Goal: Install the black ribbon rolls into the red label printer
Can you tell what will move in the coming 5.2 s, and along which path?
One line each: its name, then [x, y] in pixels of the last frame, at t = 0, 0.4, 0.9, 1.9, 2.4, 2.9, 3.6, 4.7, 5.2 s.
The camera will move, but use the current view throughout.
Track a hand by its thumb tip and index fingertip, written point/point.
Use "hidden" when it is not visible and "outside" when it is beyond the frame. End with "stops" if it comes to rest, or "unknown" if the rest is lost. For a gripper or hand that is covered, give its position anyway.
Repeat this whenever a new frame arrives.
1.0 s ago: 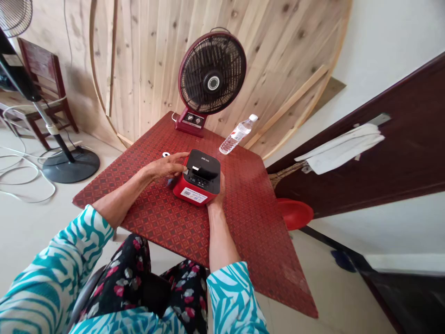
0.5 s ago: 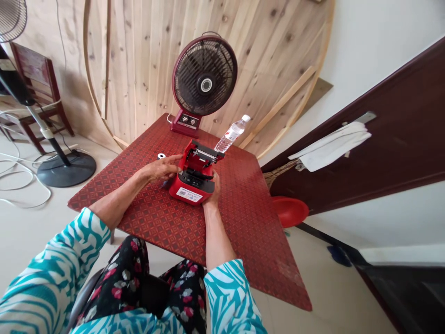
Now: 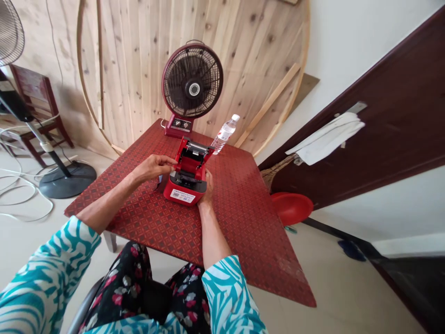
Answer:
left hand: [175, 171]/[180, 163] [190, 169]/[195, 172] [187, 174]/[193, 175] [163, 150]/[160, 141] [158, 149]/[154, 143] [158, 161]/[156, 155] [180, 168]/[194, 172] [184, 178]/[188, 177] [185, 181]/[183, 174]
right hand: [209, 174]/[203, 169] [208, 173]/[202, 168] [208, 173]/[203, 168] [208, 174]/[202, 169] [207, 174]/[203, 169] [207, 174]/[203, 170] [207, 173]/[203, 168] [217, 160]/[209, 155] unknown

